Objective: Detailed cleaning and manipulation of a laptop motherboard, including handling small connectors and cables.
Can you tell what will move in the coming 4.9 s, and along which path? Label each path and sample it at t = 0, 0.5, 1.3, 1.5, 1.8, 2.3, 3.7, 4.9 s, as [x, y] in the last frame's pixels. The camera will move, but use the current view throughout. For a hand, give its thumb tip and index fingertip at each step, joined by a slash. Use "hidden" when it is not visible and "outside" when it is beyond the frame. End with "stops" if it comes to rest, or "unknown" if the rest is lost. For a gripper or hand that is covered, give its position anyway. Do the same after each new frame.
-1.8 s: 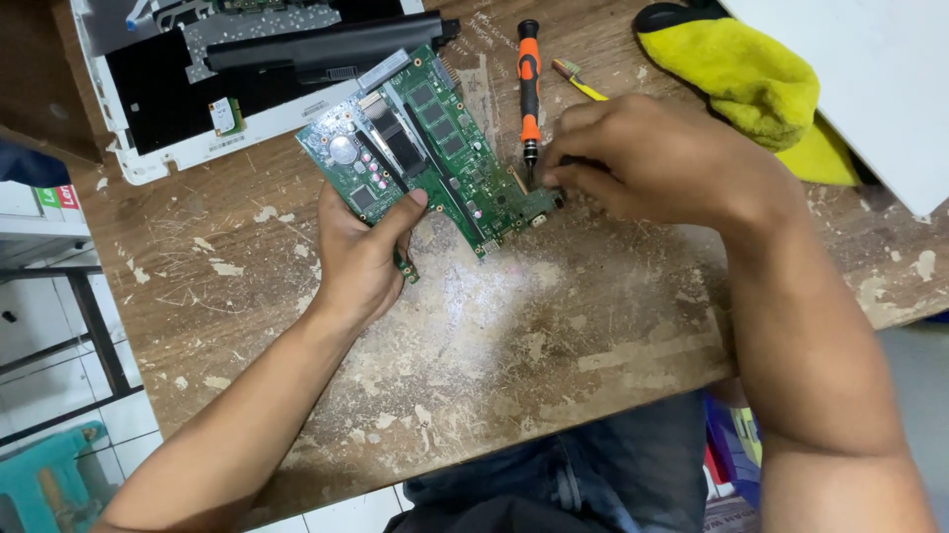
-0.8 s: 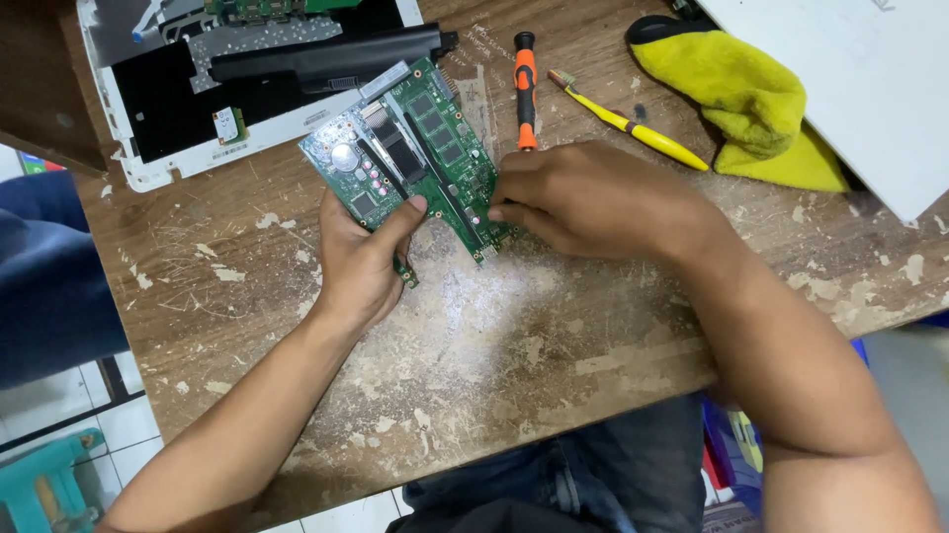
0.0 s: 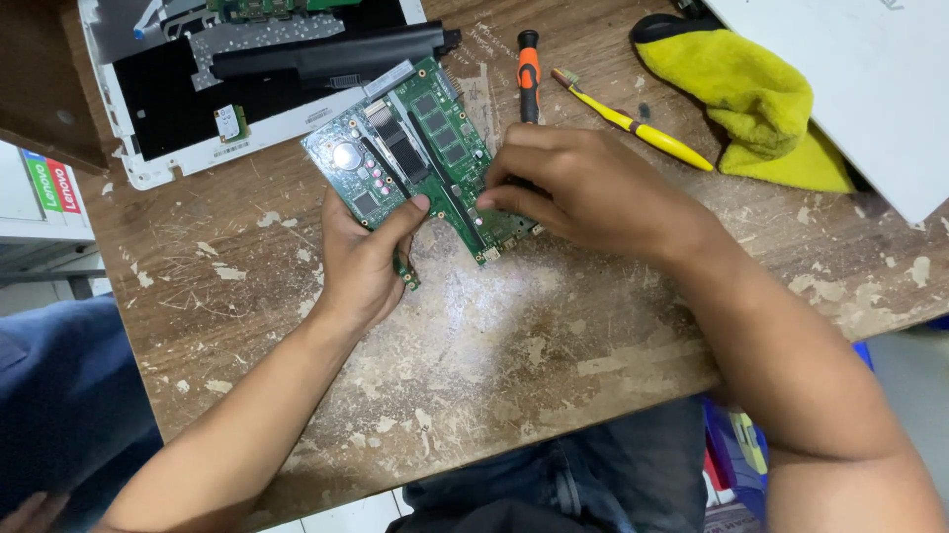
small black strip: [512, 182] [486, 201] [490, 191] [504, 161] [497, 180] hidden hidden hidden
left hand: [424, 204]/[377, 165] [422, 202]/[369, 162] [421, 205]/[367, 163] [422, 207]/[373, 165] [421, 206]/[367, 164] [424, 207]/[365, 160] [424, 208]/[364, 158] [422, 213]/[356, 163]
right hand: [482, 206]/[494, 191] [483, 217]/[465, 204] [484, 202]/[473, 191] [501, 166]/[486, 159] [484, 189]/[474, 174] [489, 198]/[492, 187] [489, 195]/[481, 184] [485, 203]/[475, 200]

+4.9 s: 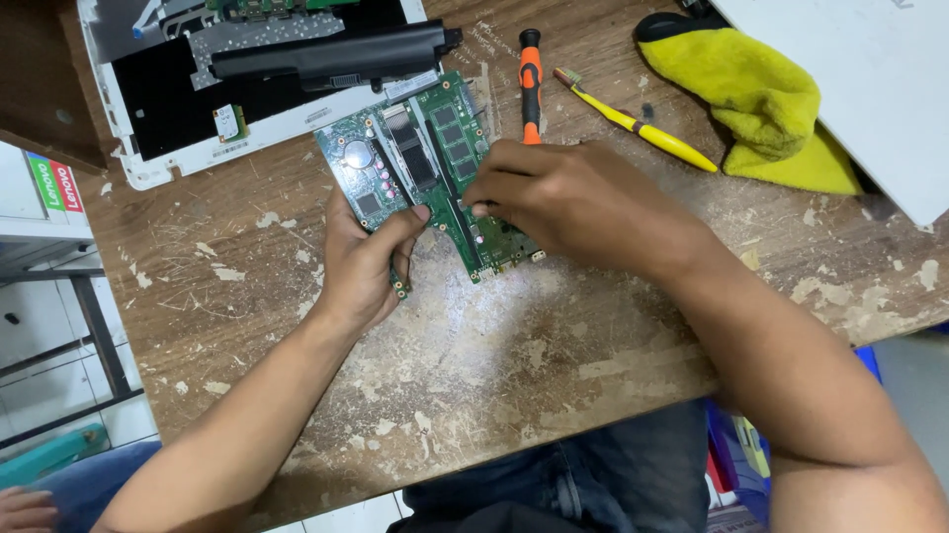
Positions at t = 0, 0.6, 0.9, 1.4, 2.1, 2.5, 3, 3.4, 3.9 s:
green laptop motherboard: [430, 178] [433, 183] [436, 183] [438, 192] [483, 266] [489, 272] stops
small black strip: hidden hidden hidden [546, 141] [539, 105] [509, 177] [509, 181] [507, 182] [502, 186]
left hand: [423, 215]/[357, 165] [409, 207]/[382, 161] [414, 210]/[366, 147] [409, 220]/[384, 175] [455, 257]/[451, 214] [468, 259]/[468, 205] [469, 262]/[466, 190] stops
right hand: [487, 206]/[476, 202] [483, 212]/[479, 203] [492, 200]/[497, 190] [530, 146]/[552, 141] [523, 127]/[526, 113] [492, 205]/[471, 207] [509, 194]/[478, 205] [516, 190]/[477, 199] [506, 196]/[470, 199]

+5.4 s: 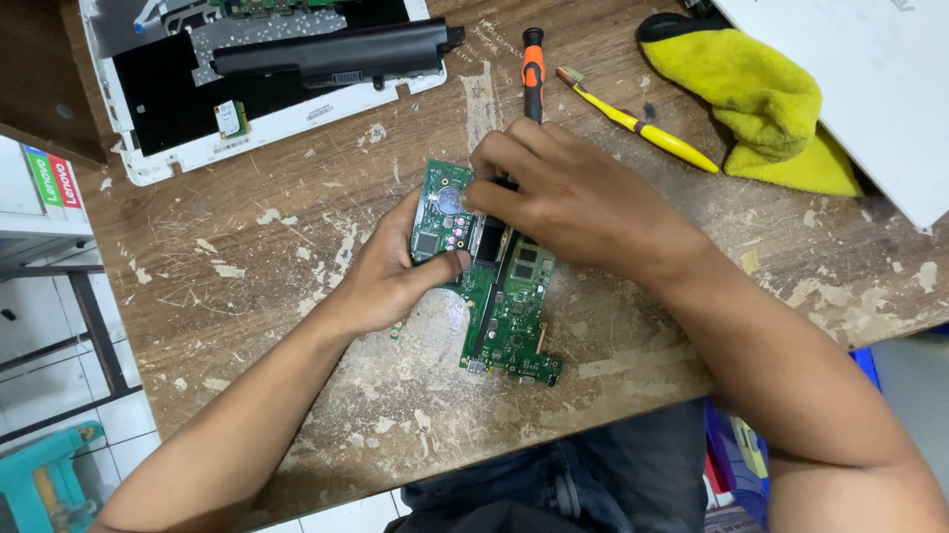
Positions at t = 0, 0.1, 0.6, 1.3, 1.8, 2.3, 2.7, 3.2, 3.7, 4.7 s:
right hand: [511, 199]/[482, 198] [514, 200]/[481, 195] [519, 186]/[481, 179] [472, 215]/[464, 168] [472, 215]/[466, 168] [470, 216]/[466, 167] [472, 216]/[466, 168] [471, 214]/[466, 169] [473, 215]/[467, 167] [465, 232]/[465, 166]

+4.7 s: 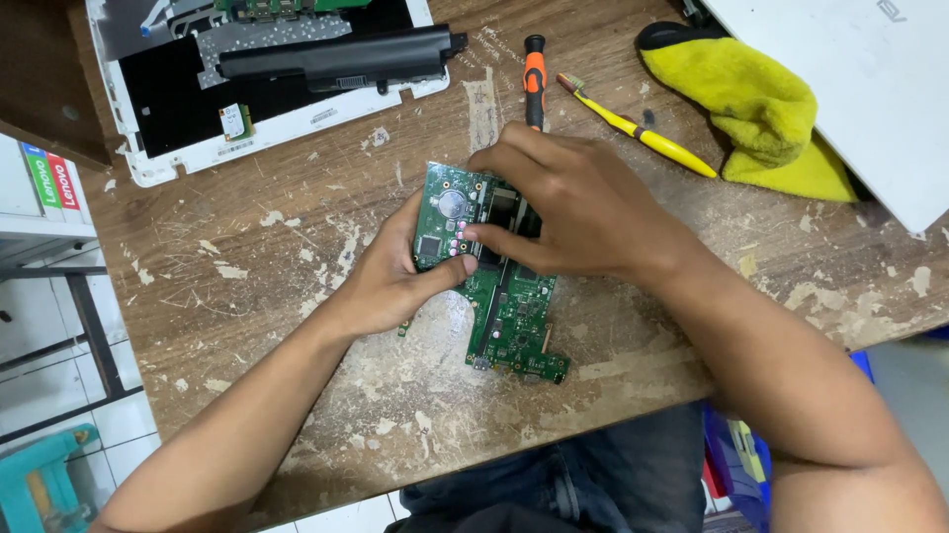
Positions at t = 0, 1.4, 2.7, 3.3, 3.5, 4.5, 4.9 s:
right hand: [467, 235]/[468, 169] [473, 206]/[473, 170] [469, 218]/[470, 176] [475, 210]/[471, 175] [477, 202]/[472, 175] [492, 201]/[469, 173] [487, 206]/[470, 174]

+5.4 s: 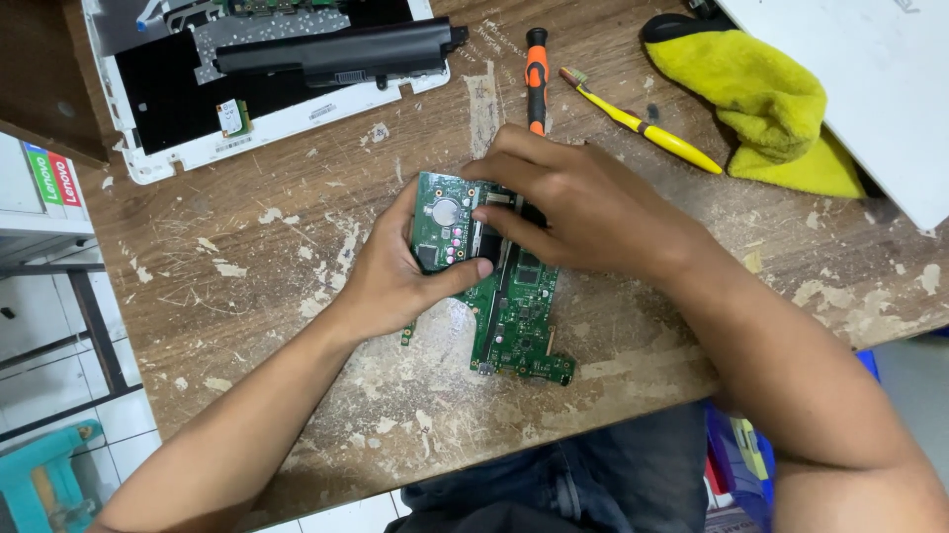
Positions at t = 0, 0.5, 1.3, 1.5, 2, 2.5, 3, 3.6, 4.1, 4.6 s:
green laptop motherboard: [497, 277] [487, 273] [480, 256] [477, 252] [472, 266] [456, 312] [459, 304] [460, 302] [461, 296] [456, 312]
small black strip: hidden [514, 173] hidden hidden hidden [523, 180] [506, 185] [474, 208] [475, 208] [454, 194]
left hand: [490, 268]/[437, 169] [482, 254]/[458, 194] [470, 237]/[451, 194] [470, 231]/[445, 189] [459, 233]/[467, 189] [463, 288]/[500, 225] [460, 274]/[496, 223] [462, 258]/[493, 225] [461, 260]/[491, 226] [458, 257]/[477, 231]
right hand: [480, 217]/[465, 175] [541, 101]/[536, 89] [544, 209]/[529, 185] [550, 213]/[543, 193] [545, 230]/[528, 199] [542, 190]/[528, 172] [511, 191]/[522, 161] [474, 215]/[489, 198] [468, 215]/[489, 211] [452, 195]/[475, 189]

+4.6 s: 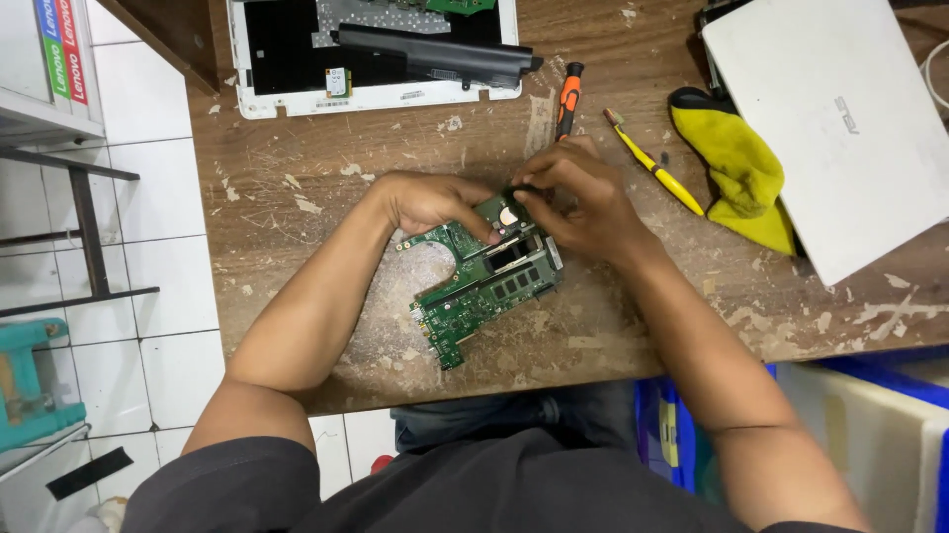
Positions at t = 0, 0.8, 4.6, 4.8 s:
small black strip: [531, 190] [571, 242] [506, 189] [507, 191]
left hand: [500, 233]/[516, 216] [515, 241]/[530, 230] [522, 202]/[511, 204] [526, 212]/[518, 204]
right hand: [518, 188]/[537, 188] [570, 239]/[588, 243] unknown

